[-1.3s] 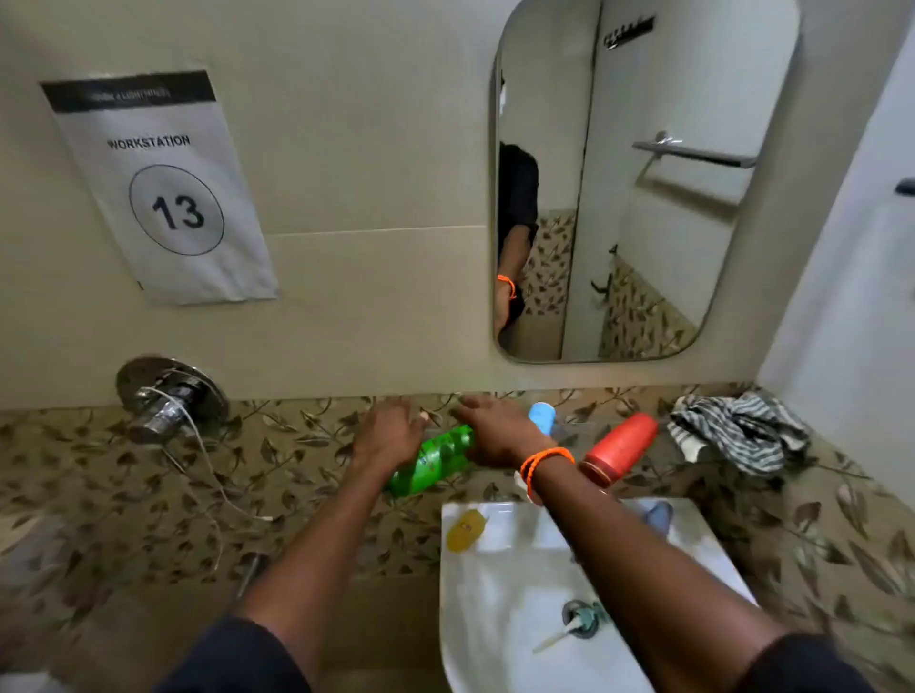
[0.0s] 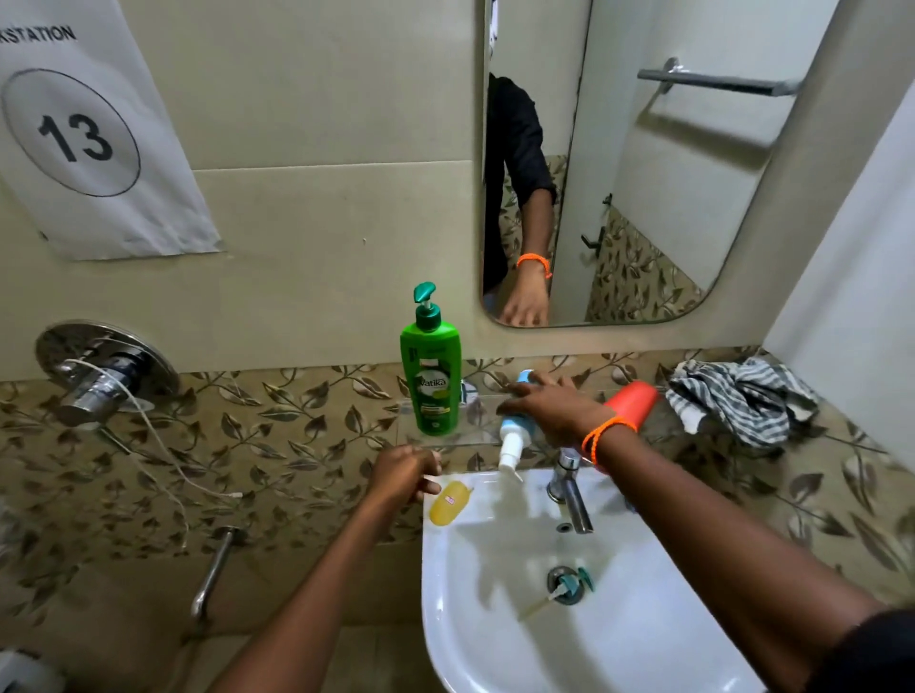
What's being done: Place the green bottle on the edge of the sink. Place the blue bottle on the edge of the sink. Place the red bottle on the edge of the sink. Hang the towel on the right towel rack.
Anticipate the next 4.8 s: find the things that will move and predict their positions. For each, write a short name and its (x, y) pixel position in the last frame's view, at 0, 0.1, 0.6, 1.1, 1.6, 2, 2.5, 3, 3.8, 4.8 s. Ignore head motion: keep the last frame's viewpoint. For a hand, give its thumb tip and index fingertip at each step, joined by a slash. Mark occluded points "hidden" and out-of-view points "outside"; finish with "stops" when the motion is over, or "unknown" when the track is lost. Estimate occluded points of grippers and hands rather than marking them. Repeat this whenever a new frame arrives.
blue bottle with white pump: (518, 421) (515, 419) (517, 382) (548, 371) stops
red bottle: (626, 412) (626, 412) (626, 412) (614, 420) (604, 371) stops
checkered towel: (743, 399) (743, 399) (743, 399) (743, 399) (743, 399) (722, 392) (746, 389) (878, 460) outside outside
left hand: (427, 464)/(437, 464) (460, 466)/(471, 464) (508, 413)/(495, 386) (549, 434)/(560, 428) (597, 415)/(582, 379) (599, 434)/(591, 404) (716, 386)/(715, 349) outside outside outside
right hand: (546, 429)/(501, 411) (526, 422)/(498, 407) (508, 413)/(511, 377) (612, 435)/(587, 408) (599, 383)/(594, 359) (724, 381)/(720, 357) (800, 325)/(787, 312) outside unknown

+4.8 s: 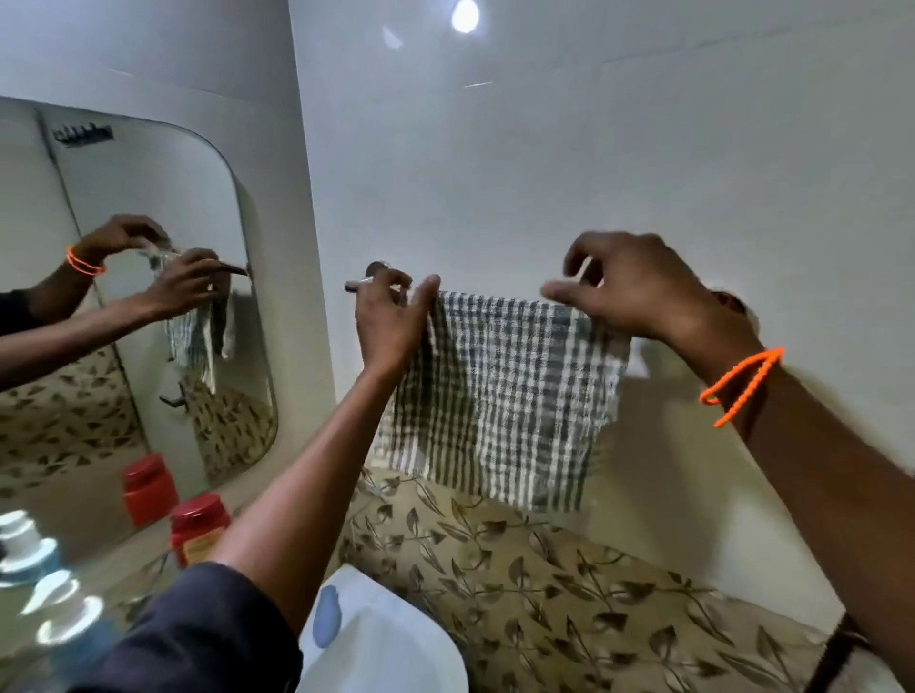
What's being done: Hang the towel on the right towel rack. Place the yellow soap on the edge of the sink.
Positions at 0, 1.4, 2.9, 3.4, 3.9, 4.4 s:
left hand: (432, 276)/(412, 285) (389, 265)/(389, 281) outside outside outside (327, 651)/(320, 624)
right hand: (542, 289)/(568, 271) (532, 403)/(560, 299) outside outside (254, 645)/(238, 639) (334, 622)/(320, 622)

